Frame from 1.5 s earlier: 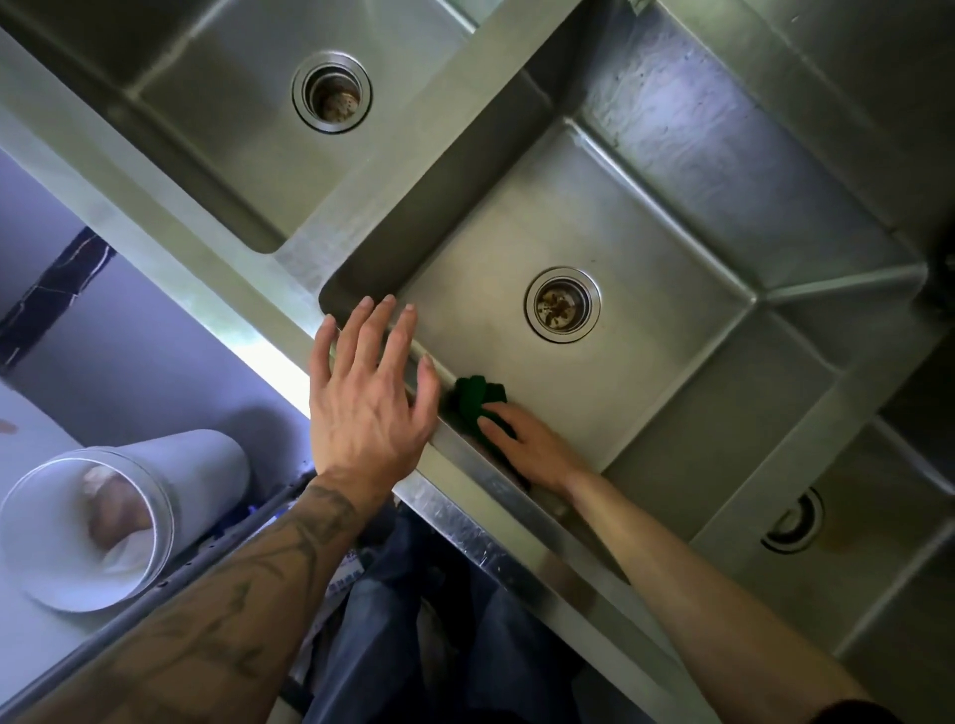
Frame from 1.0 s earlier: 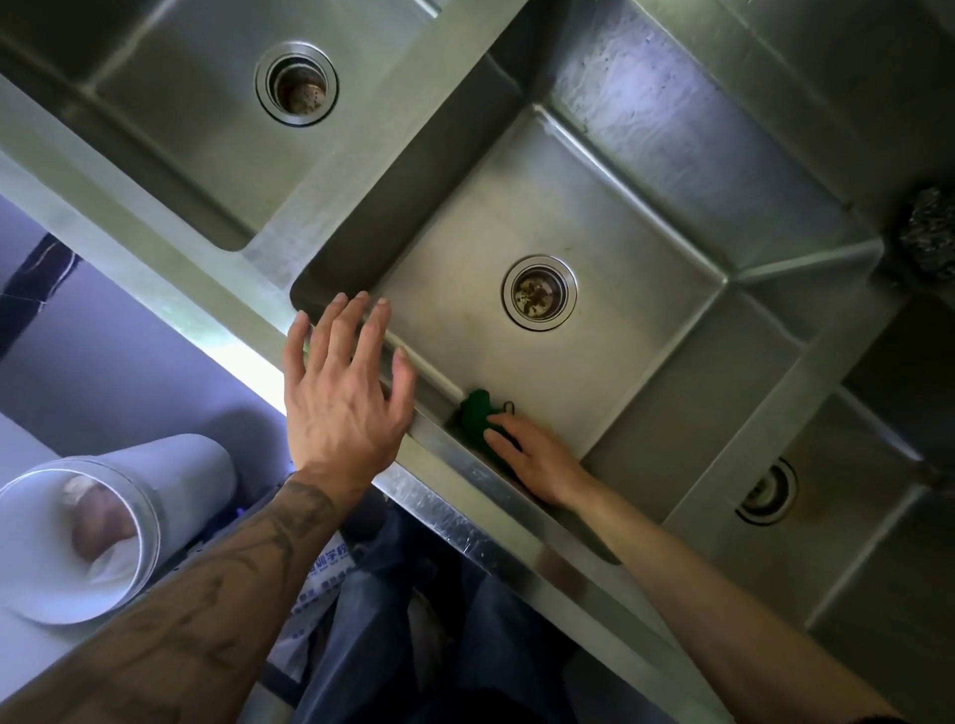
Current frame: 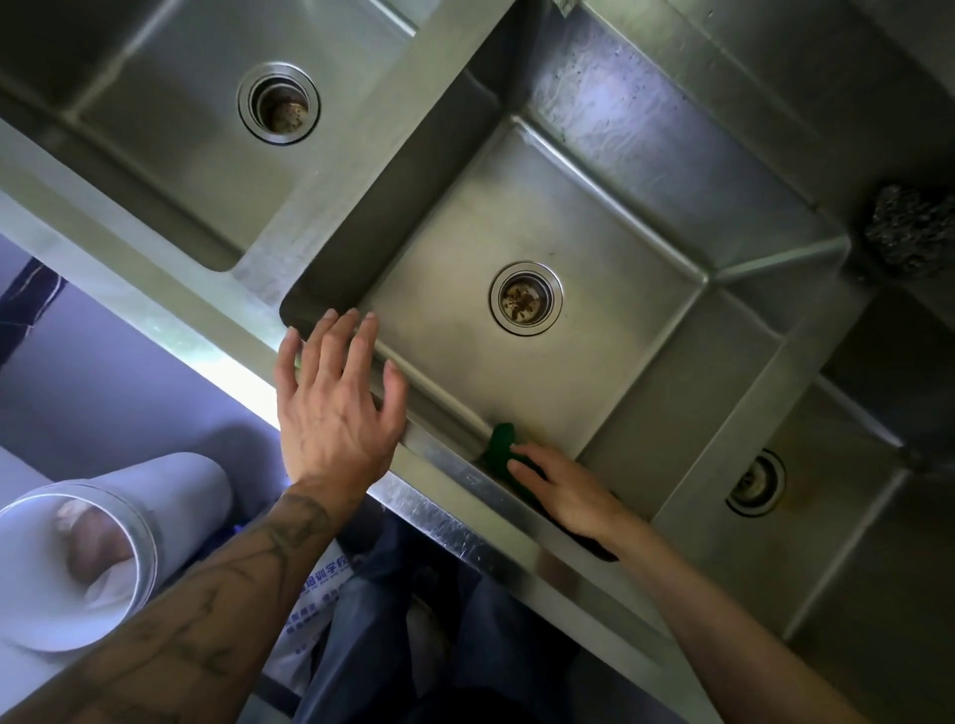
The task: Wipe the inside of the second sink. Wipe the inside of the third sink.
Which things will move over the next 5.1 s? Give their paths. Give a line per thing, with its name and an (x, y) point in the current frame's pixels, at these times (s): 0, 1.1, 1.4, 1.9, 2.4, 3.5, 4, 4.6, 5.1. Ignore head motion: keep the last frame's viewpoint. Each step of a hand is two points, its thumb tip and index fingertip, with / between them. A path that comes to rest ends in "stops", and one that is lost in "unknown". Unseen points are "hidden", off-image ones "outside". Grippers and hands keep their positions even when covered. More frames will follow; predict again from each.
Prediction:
dark green cleaning cloth: (504, 455) (475, 435) (537, 378) (666, 347) (693, 360) (703, 329) (762, 302) (728, 296) (691, 328)
left hand: (383, 354)/(360, 312) (398, 371)/(378, 335) (528, 354)/(523, 333) (663, 351)/(664, 349) (689, 336)/(675, 335) (723, 289)/(720, 304) (777, 278)/(784, 277) (737, 297)/(730, 287) (691, 339)/(691, 335)
right hand: (511, 461)/(505, 449) (482, 441)/(476, 424) (539, 374)/(535, 352) (681, 351)/(690, 321) (713, 375)/(749, 331) (780, 361)/(817, 325) (776, 362)/(817, 326) (783, 360)/(817, 326) (784, 358)/(817, 324)

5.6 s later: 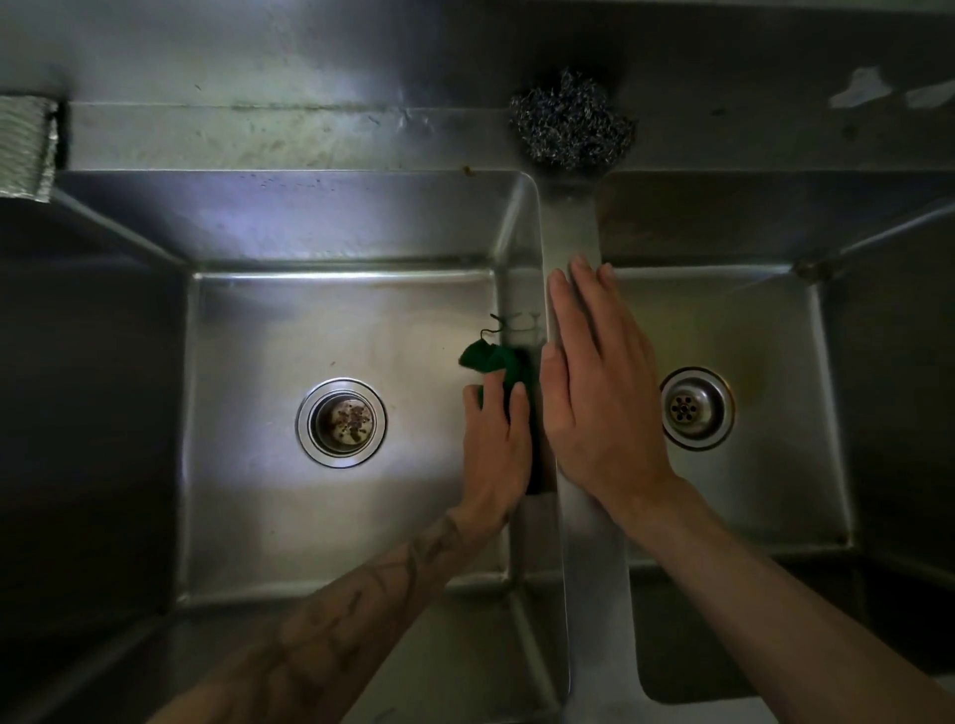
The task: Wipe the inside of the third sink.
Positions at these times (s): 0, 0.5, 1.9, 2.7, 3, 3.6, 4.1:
dark green cleaning cloth: (504, 376) (519, 414) (525, 537) (509, 556) (511, 548) (586, 620) (825, 417)
left hand: (516, 387)/(519, 381) (523, 426)/(527, 419) (533, 532)/(536, 526) (532, 572)/(524, 579) (525, 544)/(518, 548) (582, 562)/(577, 574) (827, 336)/(801, 363)
right hand: (559, 341)/(569, 275) (560, 341)/(571, 275) (558, 340)/(573, 272) (558, 341)/(572, 273) (559, 342)/(573, 275) (656, 463)/(645, 391) (858, 421)/(823, 347)

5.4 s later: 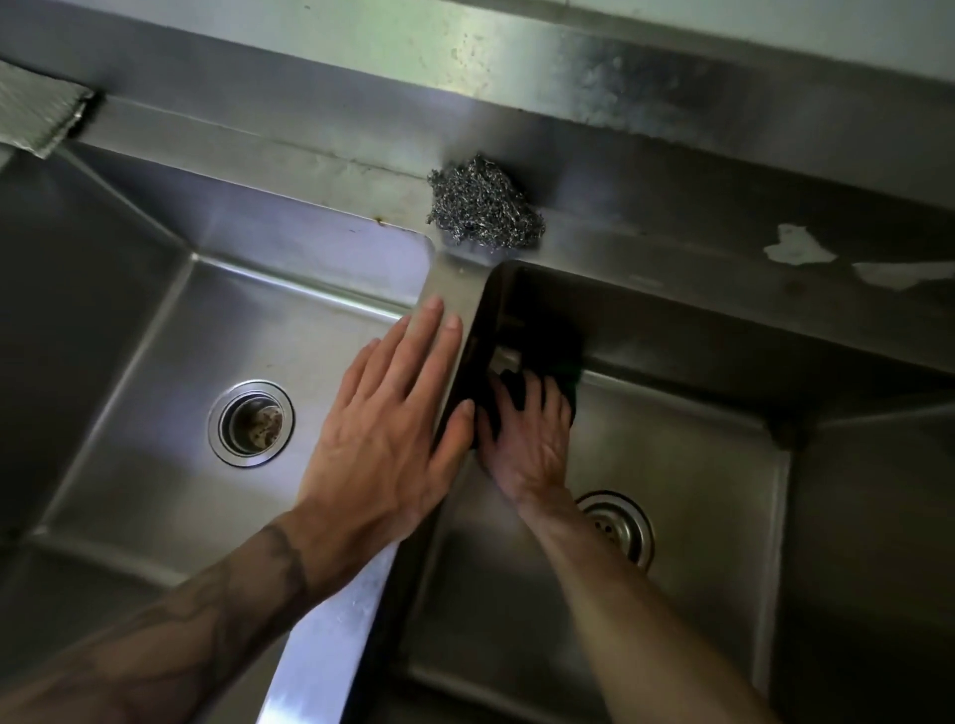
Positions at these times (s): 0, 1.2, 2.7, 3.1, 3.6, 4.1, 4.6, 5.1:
dark green cleaning cloth: (522, 385) (558, 399) (551, 438) (537, 520) (528, 553) (492, 555) (500, 559) (505, 542)
left hand: (460, 402)/(446, 319) (454, 405)/(444, 319) (428, 467)/(410, 384) stops
right hand: (483, 408)/(502, 374) (484, 427)/(497, 385) (501, 466)/(505, 428) (491, 577)/(483, 528) (486, 648)/(480, 570) (444, 657)/(449, 571) (437, 658)/(458, 561) (430, 632)/(458, 541)

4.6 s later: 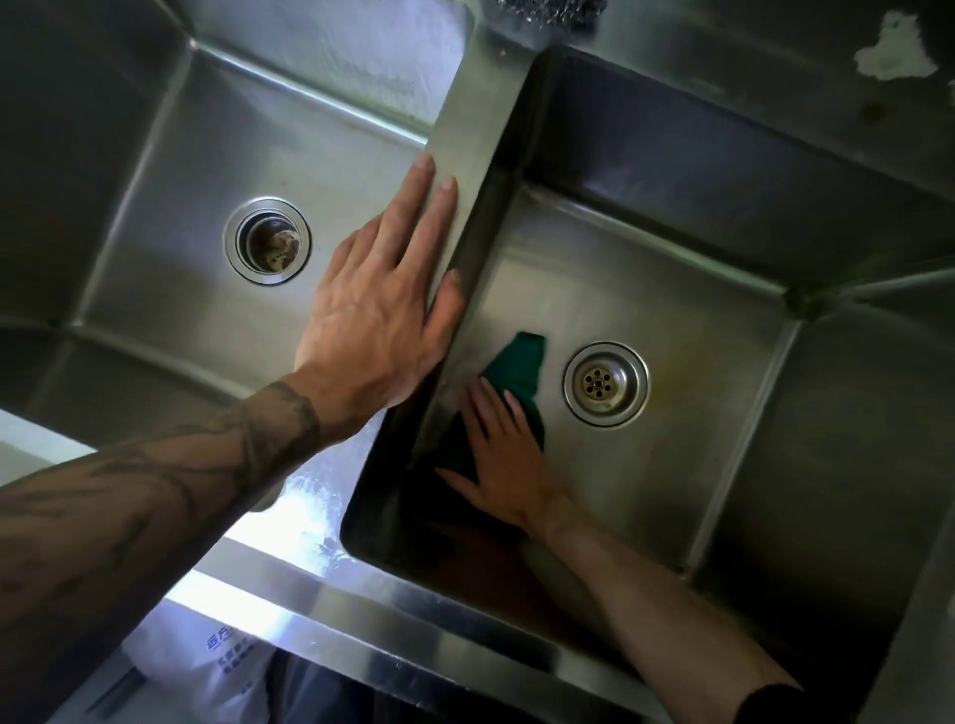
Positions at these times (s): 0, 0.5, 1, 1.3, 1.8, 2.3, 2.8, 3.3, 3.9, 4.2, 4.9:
dark green cleaning cloth: (504, 391) (510, 377) (560, 419) (642, 466) (667, 459) (703, 421) (725, 360) (732, 325) (666, 299) (721, 311) (690, 299)
left hand: (452, 266)/(438, 177) (452, 271)/(439, 178) (455, 271)/(440, 178) (476, 288)/(463, 190) (471, 286)/(461, 189) (473, 290)/(461, 191) (470, 291)/(461, 191) (471, 290)/(459, 191) (471, 291)/(462, 192) (469, 289)/(460, 190) (467, 284)/(464, 193)
right hand: (441, 462)/(466, 389) (436, 443)/(467, 372) (505, 476)/(517, 412) (594, 521)/(596, 463) (606, 488)/(633, 436) (652, 418)/(698, 385) (677, 355)/(735, 339) (701, 305)/(764, 304) (624, 268)/(683, 272) (689, 294)/(753, 295) (667, 294)/(719, 299)

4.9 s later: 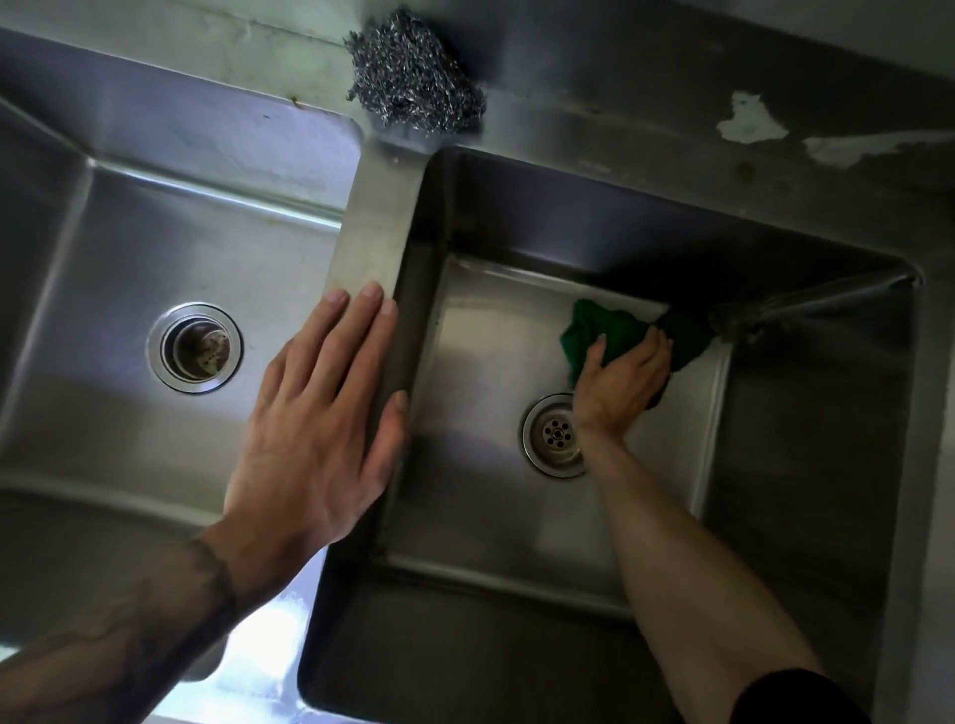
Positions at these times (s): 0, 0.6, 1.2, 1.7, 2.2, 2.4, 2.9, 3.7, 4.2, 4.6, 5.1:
dark green cleaning cloth: (627, 340) (466, 234) (441, 266) (433, 272) (425, 320) (419, 338) (413, 373) (402, 423) (401, 434) (397, 456) (378, 509)
left hand: (395, 390)/(377, 302) (384, 383)/(373, 302) (384, 383)/(374, 301) (372, 374)/(374, 301) (363, 374)/(372, 305) (369, 377)/(371, 302) (368, 370)/(371, 302) stops
right hand: (605, 339)/(653, 336) (446, 218)/(467, 228) (443, 245)/(470, 246) (434, 253)/(453, 241) (407, 312)/(420, 296) (410, 337)/(416, 331) (404, 372)/(413, 364) (391, 423)/(409, 409) (384, 438)/(409, 420) (375, 459)/(393, 442) (365, 526)/(388, 493)

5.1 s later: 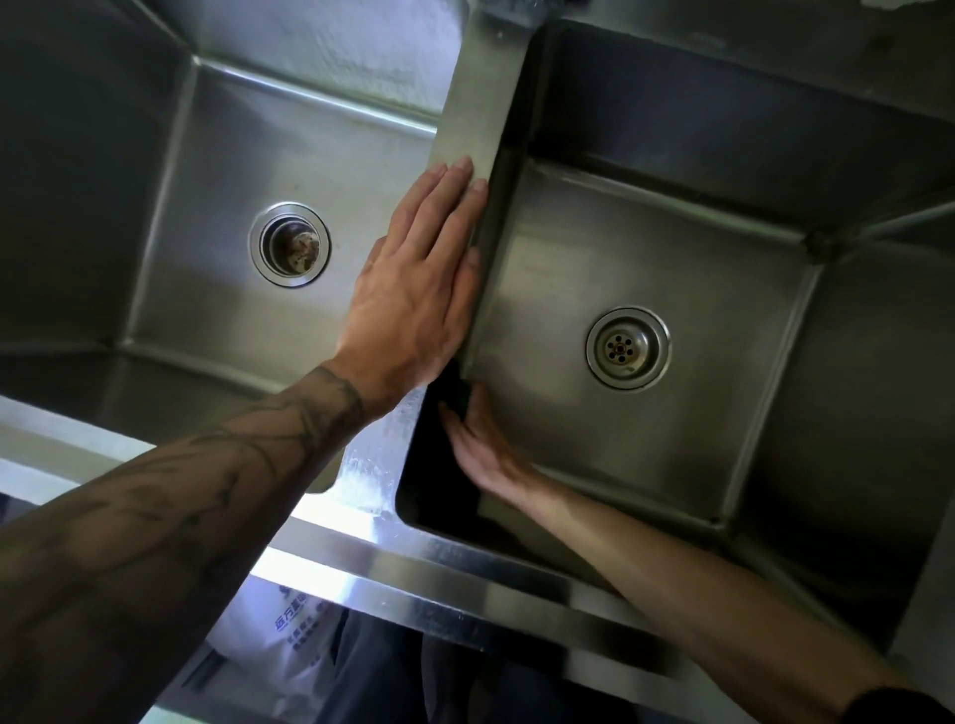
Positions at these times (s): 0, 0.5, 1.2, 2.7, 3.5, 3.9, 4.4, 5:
dark green cleaning cloth: (451, 397) (456, 466) (500, 490) (672, 556) (690, 547) (638, 526) (664, 502) (728, 475)
left hand: (467, 242)/(469, 178) (437, 366)/(427, 300) (425, 501)/(386, 430) (475, 504)/(420, 454) (474, 506)/(422, 455) (476, 505)/(424, 452) (490, 513)/(443, 453) (487, 514)/(448, 458)
right hand: (440, 408)/(458, 386) (438, 481)/(431, 436) (499, 487)/(492, 469) (659, 565)/(655, 557) (682, 557)/(677, 544) (625, 534)/(622, 520) (668, 514)/(661, 484) (769, 428)/(795, 366)

